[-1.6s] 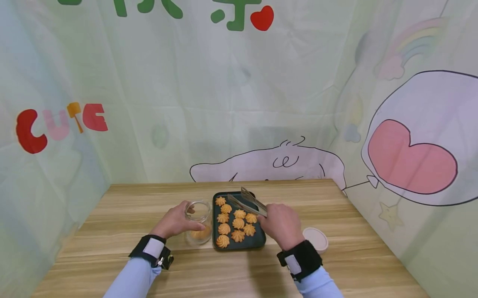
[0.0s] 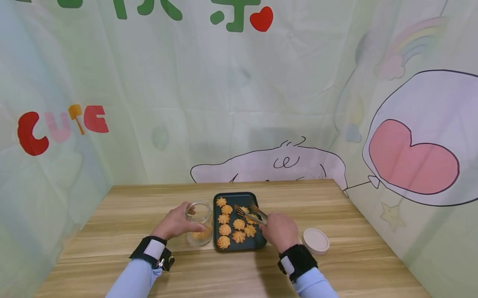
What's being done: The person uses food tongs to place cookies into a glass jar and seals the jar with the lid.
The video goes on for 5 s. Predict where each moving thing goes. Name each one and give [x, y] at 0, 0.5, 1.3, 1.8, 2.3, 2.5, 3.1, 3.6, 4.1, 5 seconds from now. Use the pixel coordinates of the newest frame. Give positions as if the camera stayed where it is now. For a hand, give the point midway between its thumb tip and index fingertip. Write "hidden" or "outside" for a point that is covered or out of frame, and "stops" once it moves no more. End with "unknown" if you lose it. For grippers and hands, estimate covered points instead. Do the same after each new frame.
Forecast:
metal food tongs: [253, 216] [253, 215] [252, 214] [254, 212] [253, 203] [251, 201] [239, 196] [226, 200] [215, 205] [225, 200]
orange swirl cookie: [244, 211] [244, 210] [243, 209] [244, 204] [242, 195] [238, 191] [224, 186] [209, 191] [199, 197] hidden
right hand: [270, 228] [269, 229] [267, 226] [269, 225] [268, 215] [266, 212] [256, 210] [243, 211] [235, 216] [243, 209]

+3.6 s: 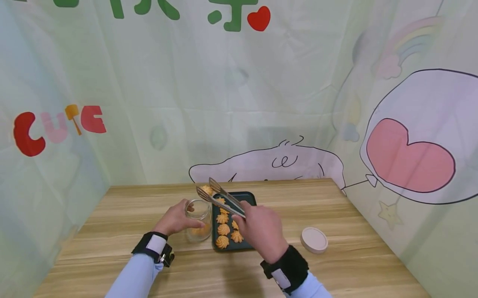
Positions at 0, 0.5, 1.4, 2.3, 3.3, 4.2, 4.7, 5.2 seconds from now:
metal food tongs: [224, 199] [214, 205] [223, 199] [240, 202] [263, 223] [259, 219] stops
orange swirl cookie: [207, 190] [197, 197] hidden hidden hidden hidden hidden hidden
right hand: [242, 211] [234, 215] [241, 209] [257, 214] [278, 236] [274, 231] stops

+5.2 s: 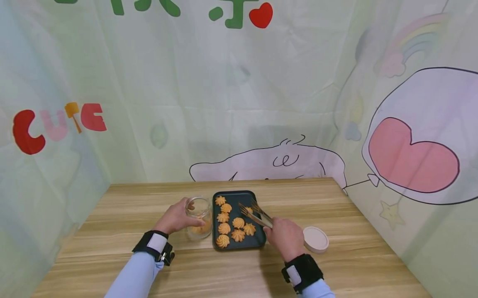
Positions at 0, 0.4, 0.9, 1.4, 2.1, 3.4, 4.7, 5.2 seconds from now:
metal food tongs: [258, 215] [258, 215] [257, 213] [257, 211] [252, 202] [229, 196] [216, 202] [228, 200]
orange swirl cookie: [248, 211] [248, 211] [246, 210] [245, 207] [238, 196] [211, 187] hidden hidden
right hand: [274, 228] [275, 229] [273, 223] [274, 222] [268, 213] [247, 206] [235, 212] [247, 209]

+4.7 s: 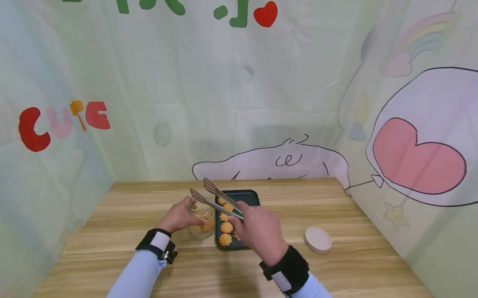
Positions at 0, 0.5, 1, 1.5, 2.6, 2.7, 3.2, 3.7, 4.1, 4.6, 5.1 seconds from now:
metal food tongs: [220, 201] [231, 199] [248, 200] [248, 207] [239, 210] [239, 210] [239, 211] [239, 211] [240, 210] [247, 209] [249, 201]
orange swirl cookie: [228, 206] [228, 206] [228, 206] [228, 206] [228, 206] [228, 206] [230, 207] [230, 206] [230, 205] [236, 203] [238, 194]
right hand: [238, 211] [250, 209] [265, 212] [264, 221] [256, 223] [256, 224] [256, 224] [254, 226] [255, 223] [261, 221] [264, 211]

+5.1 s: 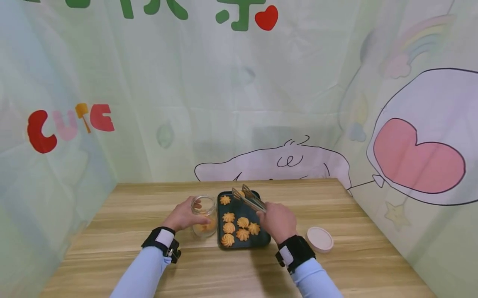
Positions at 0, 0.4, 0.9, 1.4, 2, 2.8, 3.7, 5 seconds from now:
metal food tongs: [251, 201] [244, 193] [232, 190] [225, 198] [226, 201] [240, 193] [238, 201] [239, 209]
orange swirl cookie: [240, 195] [232, 185] [215, 181] [208, 188] hidden hidden hidden hidden
right hand: [266, 211] [260, 206] [249, 200] [244, 206] [245, 209] [257, 209] [253, 214] [254, 221]

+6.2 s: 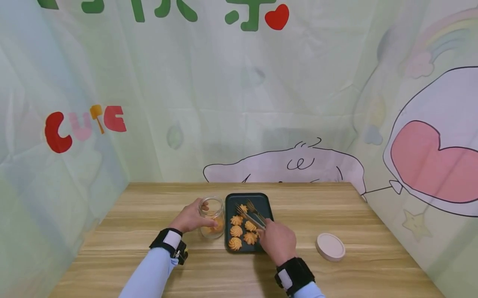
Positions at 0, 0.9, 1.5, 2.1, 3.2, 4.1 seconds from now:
metal food tongs: [253, 217] [256, 208] [253, 203] [244, 201] [229, 212] [246, 202]
orange star-shaped cookie: [243, 209] [244, 198] [240, 193] [229, 189] [213, 207] hidden
right hand: [267, 227] [271, 218] [268, 214] [261, 213] [248, 221] [263, 213]

